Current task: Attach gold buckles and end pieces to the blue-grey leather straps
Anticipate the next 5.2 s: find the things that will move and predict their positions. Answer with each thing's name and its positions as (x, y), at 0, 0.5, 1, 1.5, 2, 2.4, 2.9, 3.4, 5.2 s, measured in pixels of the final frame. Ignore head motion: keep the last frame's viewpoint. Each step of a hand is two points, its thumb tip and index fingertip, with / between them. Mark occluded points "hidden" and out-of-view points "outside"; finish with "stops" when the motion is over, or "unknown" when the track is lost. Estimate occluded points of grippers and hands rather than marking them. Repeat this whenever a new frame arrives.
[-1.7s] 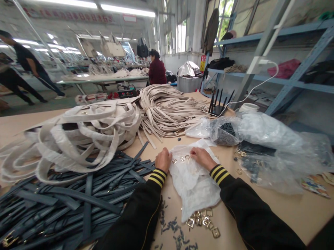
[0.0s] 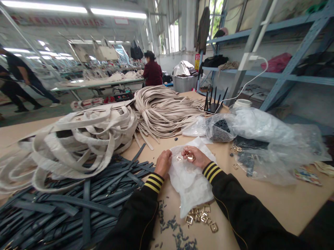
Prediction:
white wrapping sheet: (192, 178) (195, 177) (199, 177) (199, 177) (199, 177) (199, 177) (201, 177) (201, 178) (227, 137)
handful of gold buckles: (189, 156) (206, 149) (201, 159) (219, 157) (211, 165) (214, 163) (230, 169) (223, 173) hidden
left hand: (170, 157)/(173, 156) (178, 160)/(181, 160) (181, 149)/(178, 153) (201, 160)/(199, 158) (195, 157)/(196, 157) (188, 149)/(189, 154) (199, 155)/(198, 153) (201, 160)/(200, 157) (181, 201)/(183, 199)
right hand: (185, 150)/(185, 152) (202, 140)/(200, 144) (201, 162)/(201, 159) (216, 149)/(213, 154) (210, 169)/(209, 165) (210, 162)/(214, 165) (224, 160)/(222, 160) (212, 168)/(217, 170) (239, 138)/(243, 140)

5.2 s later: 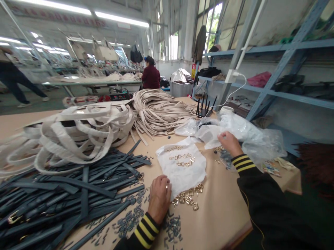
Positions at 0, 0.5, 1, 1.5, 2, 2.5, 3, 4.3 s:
white wrapping sheet: (210, 135) (210, 149) stops
pile of gold buckles: (188, 197) (188, 197) (188, 197) (188, 197) (188, 197) (183, 194) (185, 188) (185, 188)
left hand: (169, 185)/(171, 185) (171, 159)/(172, 159) (171, 159)/(172, 158) (185, 168)/(185, 164) (185, 163)/(187, 163) (180, 191)/(183, 188) (176, 161)/(174, 156) (160, 148)/(160, 149)
right hand: (219, 137)/(222, 139) (192, 162)/(191, 159) (192, 162)/(192, 163) (188, 164)/(186, 163) (188, 165)/(188, 164) (184, 191)/(181, 190) (186, 161)/(187, 156) (186, 142)/(184, 139)

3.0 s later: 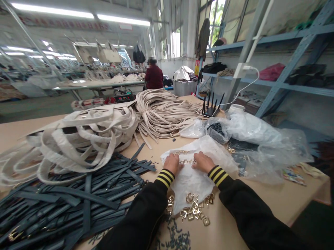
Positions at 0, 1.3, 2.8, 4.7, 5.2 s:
white wrapping sheet: (189, 179) (189, 176) (189, 163) hidden hidden
clear plastic bag of white wrappers: (253, 131) (253, 131) (253, 131) (259, 161) (259, 118)
left hand: (183, 165)/(180, 160) (165, 151)/(165, 152) unknown
right hand: (193, 165)/(195, 159) (193, 145)/(190, 141) (187, 167)/(183, 151) (277, 187)/(263, 196) (255, 130)/(252, 137)

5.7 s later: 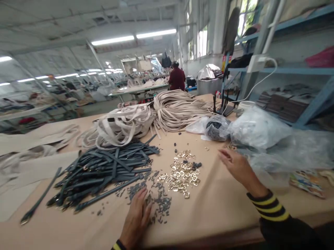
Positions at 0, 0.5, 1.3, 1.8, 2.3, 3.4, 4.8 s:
left hand: (148, 206)/(146, 192) (170, 191)/(166, 177) (171, 182)/(170, 172) (172, 183)/(171, 173) (170, 181)/(171, 172) (184, 181)/(183, 187) (184, 175)/(186, 176)
right hand: (221, 155)/(219, 150) (196, 171)/(202, 158) (190, 155)/(188, 153) (222, 163)/(221, 162) (204, 158)/(203, 161) (186, 184)/(188, 193) (218, 150)/(219, 155)

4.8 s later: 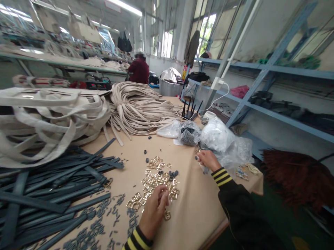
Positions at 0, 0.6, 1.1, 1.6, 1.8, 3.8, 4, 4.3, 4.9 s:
pile of gold buckles: (157, 182) (157, 182) (157, 182) (157, 182) (154, 188) (138, 213) stops
small blue-grey leather loops: (173, 174) (173, 174) (173, 174) (173, 174) (173, 174) (160, 170) (163, 167) (133, 190) (103, 221)
left hand: (168, 193)/(169, 193) (169, 199)/(171, 200) (160, 210)/(161, 203) unknown
right hand: (196, 157)/(196, 162) (221, 162)/(219, 166) (211, 159)/(211, 160) (171, 174)/(170, 164) (155, 215)/(151, 196) (161, 171)/(159, 168) (162, 164)/(161, 163) (151, 169)/(151, 164) (154, 162)/(153, 161)

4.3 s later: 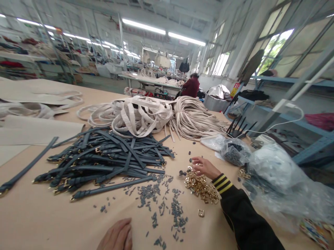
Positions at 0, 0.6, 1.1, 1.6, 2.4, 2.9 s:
small blue-grey leather loops: (182, 173) (163, 183) (163, 183) (163, 183) (162, 181) (164, 173)
right hand: (196, 164)/(195, 161) (197, 161)/(196, 161) (188, 152)/(187, 152) (193, 142)/(193, 143) (165, 183)/(162, 181) (167, 172)/(164, 172)

